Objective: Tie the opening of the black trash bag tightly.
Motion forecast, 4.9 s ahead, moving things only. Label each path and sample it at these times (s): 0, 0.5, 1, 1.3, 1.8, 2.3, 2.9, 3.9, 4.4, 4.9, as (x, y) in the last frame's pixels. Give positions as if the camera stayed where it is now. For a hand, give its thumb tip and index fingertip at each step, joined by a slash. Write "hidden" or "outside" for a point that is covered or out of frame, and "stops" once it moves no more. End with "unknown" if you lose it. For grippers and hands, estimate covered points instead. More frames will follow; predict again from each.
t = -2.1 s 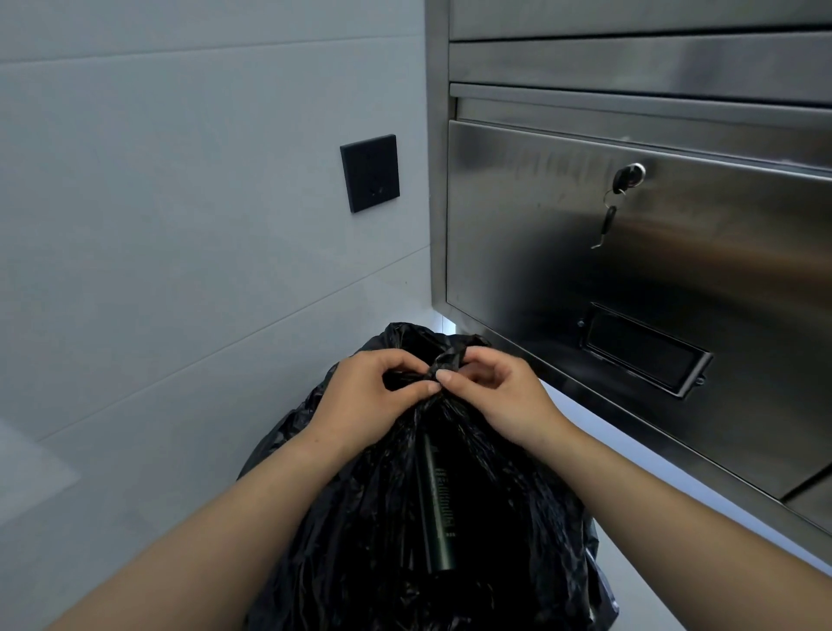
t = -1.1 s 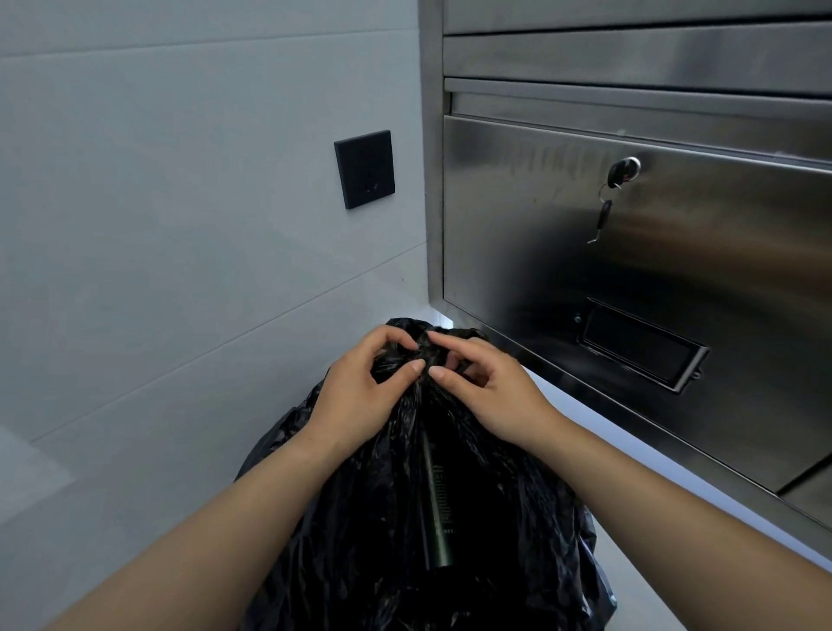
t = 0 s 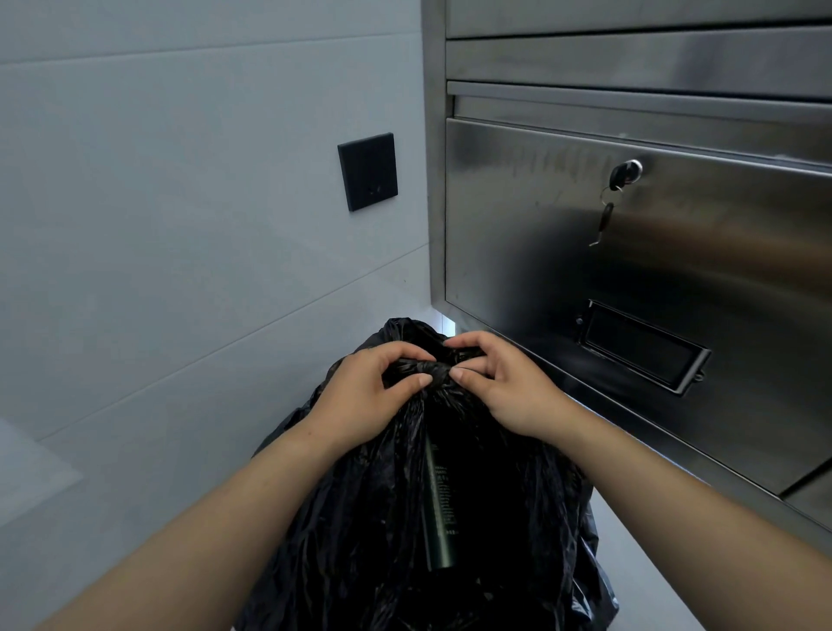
black trash bag: (429, 498) (431, 499) (430, 498) (431, 497) (432, 499) (437, 492) (433, 488) (446, 493) stops
left hand: (433, 374)/(441, 356) (443, 384)/(441, 367) (436, 370)/(438, 358) (435, 368)/(442, 359) (434, 365)/(441, 356) (431, 362)/(440, 347) (410, 344)/(416, 346) (463, 366)/(466, 356) (469, 362)/(464, 360) (450, 361)/(446, 371)
right hand: (448, 369)/(442, 346) (451, 370)/(447, 359) (439, 387)/(440, 361) (446, 381)/(444, 356) (435, 398)/(433, 364) (457, 351)/(461, 350) (501, 331)/(502, 334) (463, 370)/(469, 367) (465, 355)/(464, 346) (467, 367)/(481, 373)

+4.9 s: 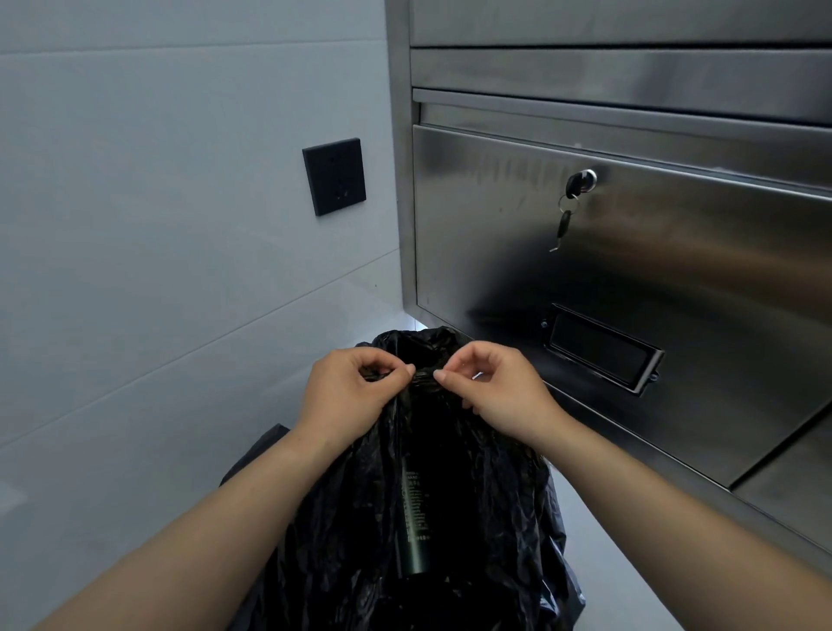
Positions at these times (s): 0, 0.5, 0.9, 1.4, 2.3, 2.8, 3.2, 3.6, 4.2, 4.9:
black trash bag: (410, 503) (410, 500) (405, 527) (411, 496) (415, 497) (420, 495) (419, 495) (419, 498) (416, 497) (398, 509)
left hand: (415, 366)/(410, 377) (424, 391)/(422, 384) (411, 405)/(419, 394) (394, 374)/(399, 373) (473, 387)/(475, 358) (443, 389)/(449, 376) (431, 377)/(440, 376) (424, 389)/(414, 381) (412, 356)/(418, 359) (353, 363)/(354, 361)
right hand: (432, 372)/(445, 378) (460, 370)/(465, 361) (470, 404)/(463, 396) (515, 363)/(514, 369) (468, 362)/(470, 364) (472, 391)/(463, 369) (470, 381)/(470, 374) (470, 378)/(471, 375) (463, 371)/(467, 368) (511, 376)/(510, 378)

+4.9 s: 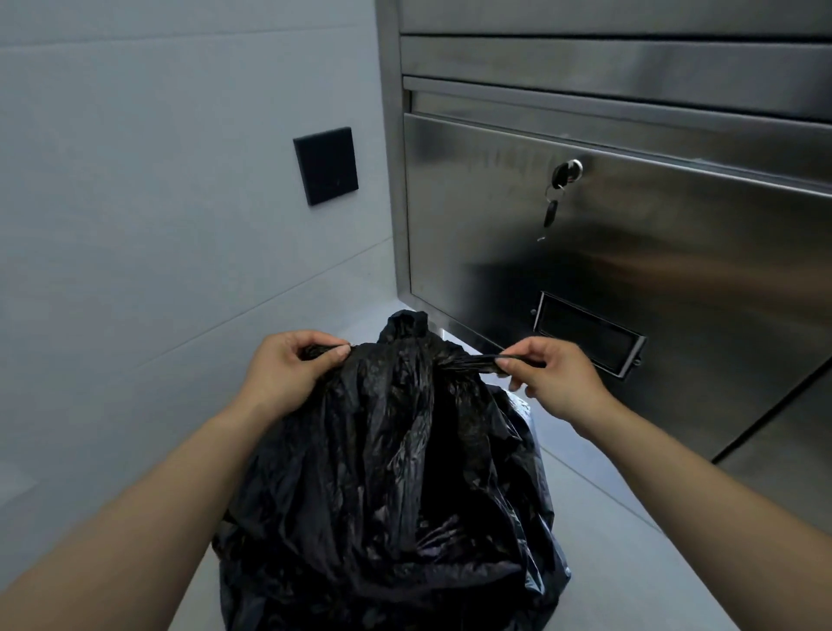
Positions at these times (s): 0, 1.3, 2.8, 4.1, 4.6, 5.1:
black trash bag: (390, 488) (401, 487) (398, 506) (398, 514) (398, 507) (399, 496)
left hand: (346, 350)/(347, 348) (391, 332)/(396, 335) (333, 345)/(333, 346) (371, 386)/(376, 382) (380, 371)/(384, 369) (327, 360)/(332, 353)
right hand: (499, 361)/(498, 363) (470, 364)/(472, 361) (522, 384)/(520, 387) (490, 409)/(504, 415) (495, 432)/(502, 426) (520, 381)/(529, 388)

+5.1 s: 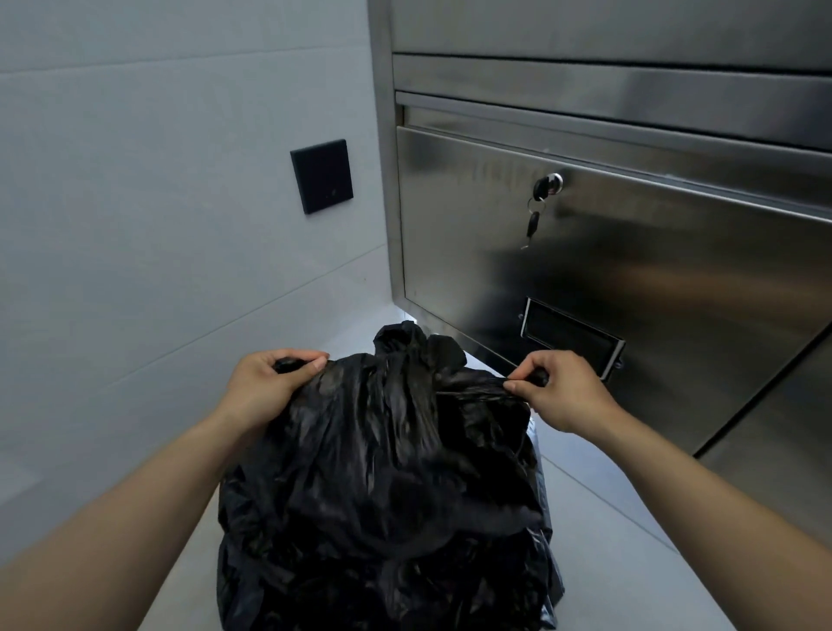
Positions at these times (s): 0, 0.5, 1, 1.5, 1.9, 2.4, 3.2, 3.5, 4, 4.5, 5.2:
black trash bag: (387, 492) (388, 478) (393, 460) (410, 453) (413, 458) (410, 463) (394, 509) (392, 503) (389, 493) (387, 502) (382, 504)
left hand: (320, 363)/(324, 356) (310, 342)/(313, 330) (367, 308)/(360, 310) (412, 319)/(405, 316) (425, 339)/(420, 303) (429, 351)/(416, 344) (390, 399)/(383, 390) (377, 428)/(379, 388) (381, 401)/(386, 381) (371, 392)/(375, 390) (349, 376)/(354, 374)
right hand: (504, 383)/(512, 389) (498, 353)/(498, 350) (459, 333)/(452, 308) (441, 309)/(457, 275) (430, 306)/(416, 308) (433, 336)/(444, 332) (399, 414)/(389, 392) (416, 390)/(402, 374) (389, 424)/(401, 349) (378, 421)/(376, 366) (396, 397)/(383, 371)

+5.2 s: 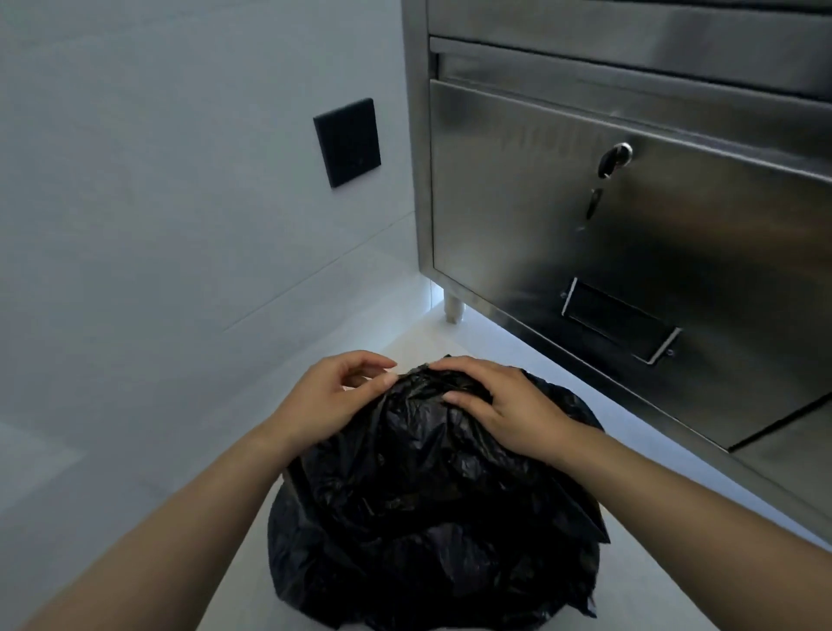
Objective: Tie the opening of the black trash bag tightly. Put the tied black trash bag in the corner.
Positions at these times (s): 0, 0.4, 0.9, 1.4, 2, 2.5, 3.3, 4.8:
black trash bag: (435, 501) (614, 470) hidden hidden hidden hidden hidden hidden
left hand: (395, 374)/(399, 370) (208, 27)/(307, 170) unknown
right hand: (443, 394)/(428, 366) (556, 203)/(521, 171) unknown

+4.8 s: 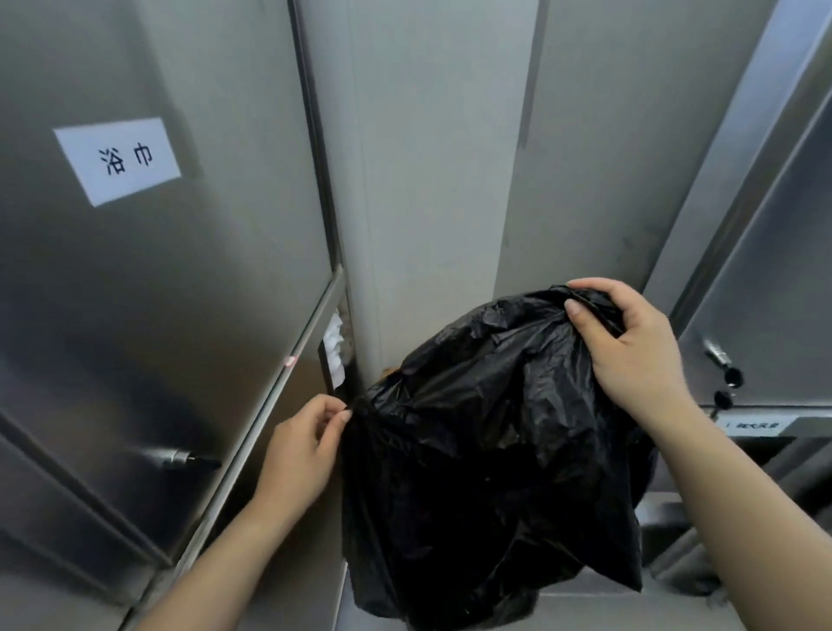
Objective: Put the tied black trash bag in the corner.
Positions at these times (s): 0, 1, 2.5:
black trash bag: (491, 455) (462, 297) (441, 263)
left hand: (346, 414)/(349, 423) (357, 114)/(363, 113) (396, 180)/(382, 178)
right hand: (569, 300)/(568, 289) (501, 148)/(496, 131) (469, 171)/(472, 164)

